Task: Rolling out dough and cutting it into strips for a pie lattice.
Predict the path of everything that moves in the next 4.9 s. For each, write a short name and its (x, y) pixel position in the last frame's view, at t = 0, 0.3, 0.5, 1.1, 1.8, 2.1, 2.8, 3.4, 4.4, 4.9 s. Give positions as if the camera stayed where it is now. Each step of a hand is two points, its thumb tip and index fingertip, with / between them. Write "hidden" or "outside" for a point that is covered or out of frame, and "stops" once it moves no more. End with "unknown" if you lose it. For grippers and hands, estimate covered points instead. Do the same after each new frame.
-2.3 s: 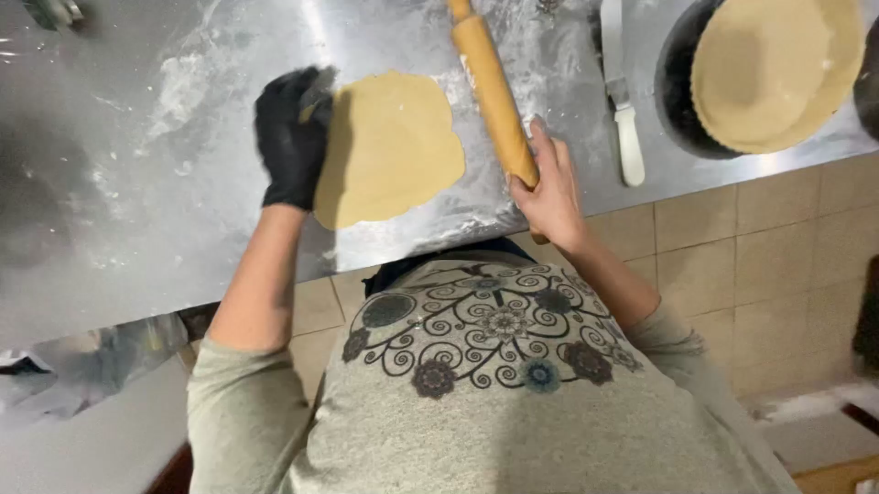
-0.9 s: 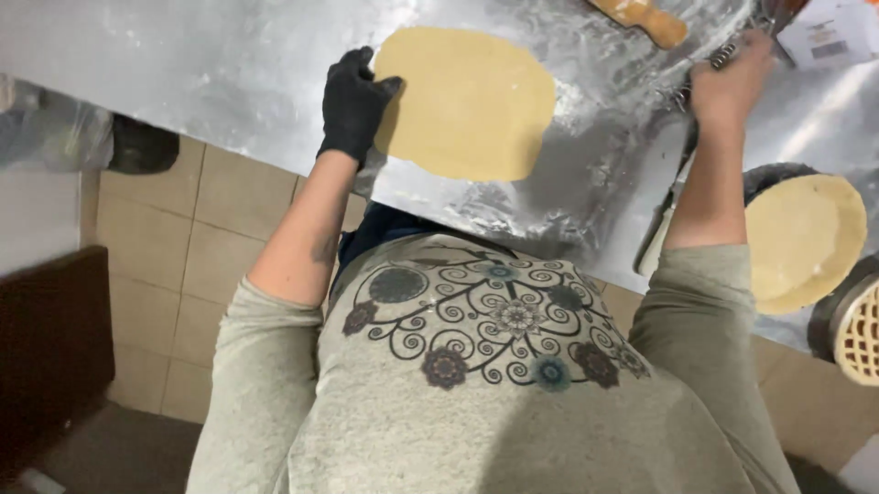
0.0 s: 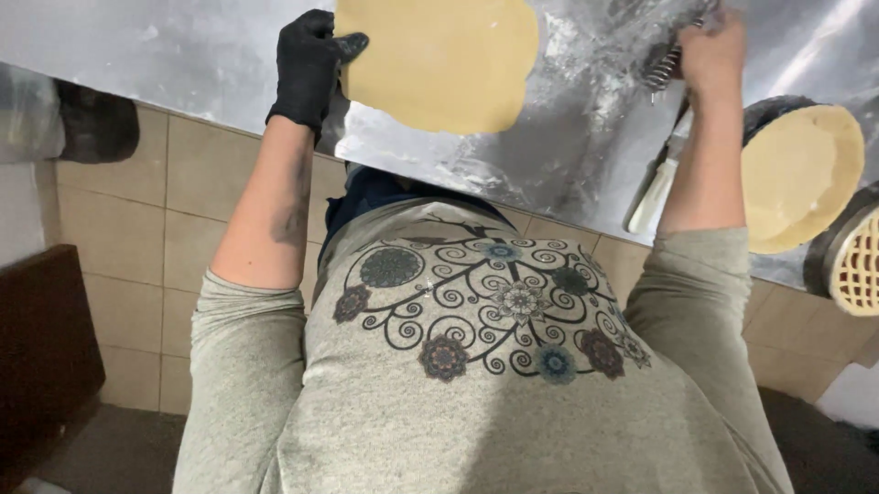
metal wheel cutter: (698, 25) (731, 98) (676, 114) (544, 161) (515, 152) (501, 152) (454, 141) (448, 84) (550, 152) (540, 153)
rolled dough sheet: (434, 55) (381, 76) stops
left hand: (362, 43)/(351, 33) (320, 38)/(298, 24) (396, 71)/(361, 1) (394, 92)/(377, 23) (448, 187)/(468, 156) (451, 188)/(471, 154) (443, 185)/(461, 163) (387, 174)/(398, 151) (473, 182)/(498, 158) (480, 201)/(499, 155)
right hand: (688, 30)/(711, 5) (725, 111)/(724, 84) (649, 159)/(667, 120) (570, 193)/(547, 163) (559, 178)/(517, 156) (546, 179)/(507, 156) (489, 168)/(457, 144) (479, 123)/(459, 90) (572, 175)/(558, 158) (564, 177)/(548, 159)

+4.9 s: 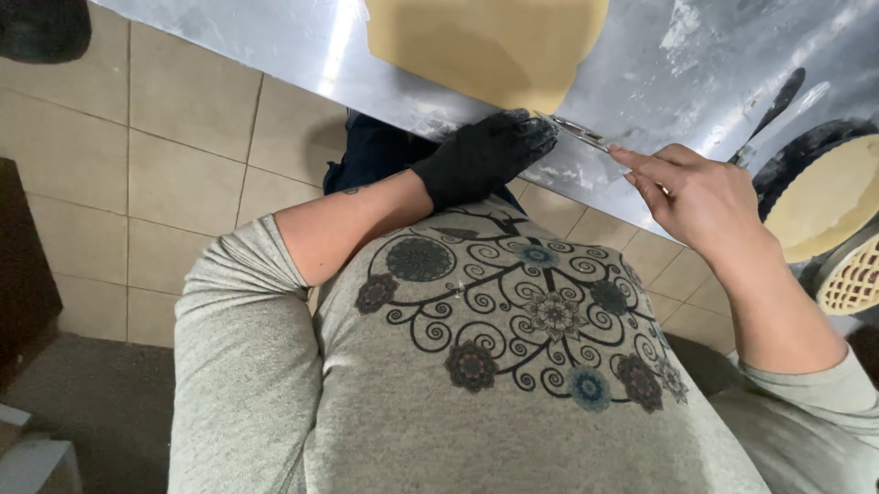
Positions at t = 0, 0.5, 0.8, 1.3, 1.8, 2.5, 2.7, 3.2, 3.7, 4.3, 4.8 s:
metal wheel cutter: (607, 145) (580, 141) (561, 137) (534, 128) (494, 115) (605, 148) (609, 143) (593, 134) (556, 124) (527, 115) (473, 100)
left hand: (520, 185)/(551, 138) (523, 167)/(548, 146) (534, 162)/(543, 149) (522, 184)/(557, 140) (536, 164)/(549, 149) (525, 193)/(563, 160) (528, 187)/(566, 146) (529, 186)/(563, 134) (535, 189)/(564, 143) (534, 184)/(557, 149) (532, 164)/(543, 154)
right hand: (630, 178)/(616, 154) (604, 171)/(589, 147) (588, 167)/(568, 141) (561, 161)/(544, 134) (527, 150)/(503, 123) (628, 177)/(616, 152) (633, 172)/(620, 148) (616, 163)/(603, 140) (581, 153)/(563, 128) (553, 146)/(533, 121) (500, 128)/(476, 103)

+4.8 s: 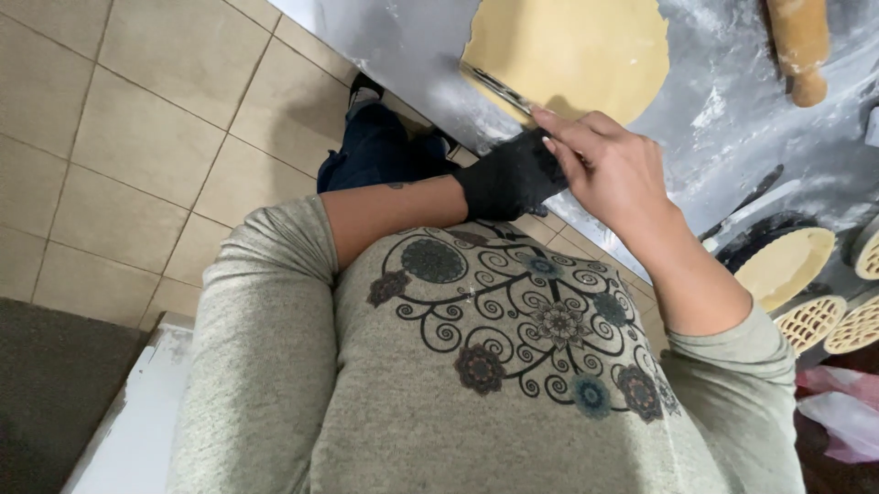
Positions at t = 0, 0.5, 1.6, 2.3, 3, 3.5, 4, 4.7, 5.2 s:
metal wheel cutter: (532, 110) (622, 138) (603, 148) (577, 128) (495, 68) (658, 167) (644, 168) (605, 148) (591, 132)
left hand: (557, 182)/(568, 174) (551, 202)/(581, 176) (553, 193)/(584, 157) (557, 191)/(585, 166) (554, 187)/(570, 180) (542, 214)/(588, 168) (548, 206)/(590, 161) (540, 210)/(578, 170) (553, 198)/(581, 171)
right hand: (552, 142)/(535, 114) (636, 171)/(633, 142) (618, 179)/(611, 151) (592, 162)/(582, 133) (530, 110)/(511, 78) (671, 197)/(667, 171) (658, 197)/(650, 172) (623, 178)/(613, 154) (608, 165)/(600, 140)

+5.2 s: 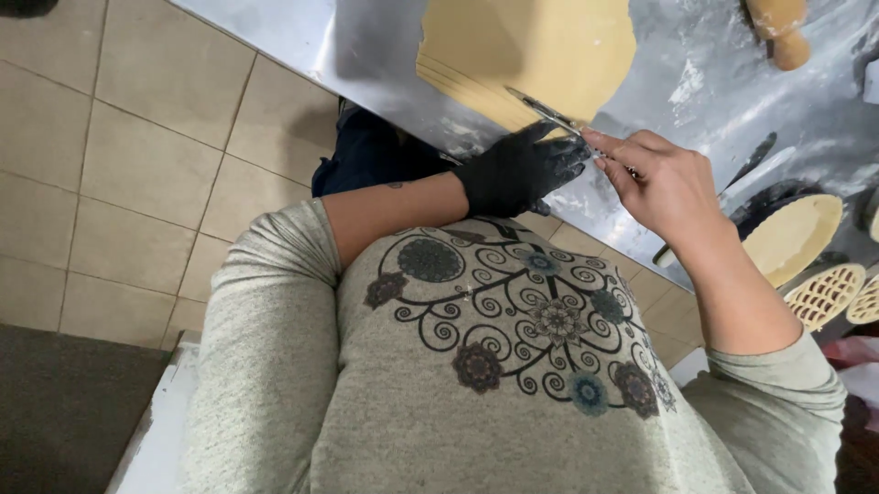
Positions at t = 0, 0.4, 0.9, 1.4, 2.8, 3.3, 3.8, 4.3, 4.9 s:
metal wheel cutter: (578, 130) (565, 120) (489, 65) (647, 149) (585, 129) (583, 122) (569, 106) (551, 66) (642, 148)
left hand: (548, 197)/(575, 168) (548, 207)/(575, 174) (561, 199)/(587, 179) (548, 218)/(585, 173) (550, 198)/(572, 167) (554, 198)/(572, 170) (550, 199)/(575, 168) (557, 195)/(575, 175) (552, 209)/(583, 161)
right hand: (598, 162)/(588, 138) (586, 147)/(573, 126) (522, 102)/(498, 68) (659, 180)/(657, 151) (599, 159)/(593, 132) (600, 150)/(593, 125) (584, 136)/(576, 107) (575, 101)/(567, 78) (654, 177)/(652, 154)

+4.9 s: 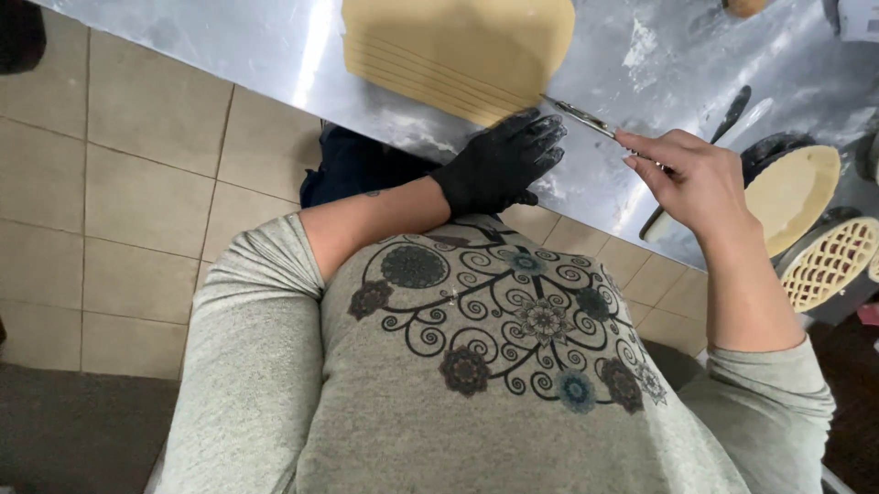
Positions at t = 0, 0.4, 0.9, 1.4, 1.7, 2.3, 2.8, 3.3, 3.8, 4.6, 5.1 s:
metal wheel cutter: (613, 133) (599, 133) (572, 128) (553, 119) (548, 116) (545, 105) (509, 76) (617, 115) (625, 133) (602, 130) (574, 120)
right hand: (628, 162)/(623, 138) (614, 160)/(606, 135) (589, 154)/(579, 128) (570, 146)/(560, 122) (563, 141)/(555, 117) (559, 134)/(549, 105) (530, 102)/(515, 76) (632, 148)/(626, 117) (639, 161)/(633, 135) (618, 156)/(608, 131) (592, 149)/(583, 122)

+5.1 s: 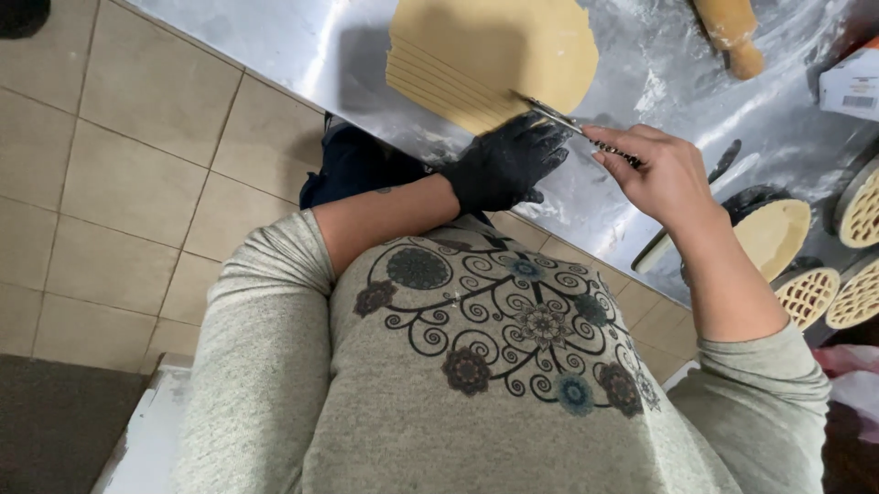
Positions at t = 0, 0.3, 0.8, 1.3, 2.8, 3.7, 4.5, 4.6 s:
metal wheel cutter: (581, 130) (579, 122) (564, 114) (500, 70) (596, 138) (559, 116) (534, 81) (507, 75)
right hand: (597, 159)/(590, 133) (594, 149)/(588, 124) (580, 139)/(573, 112) (528, 102)/(508, 71) (609, 164)/(603, 137) (572, 143)/(567, 114) (549, 109)/(542, 77) (528, 111)/(516, 76)

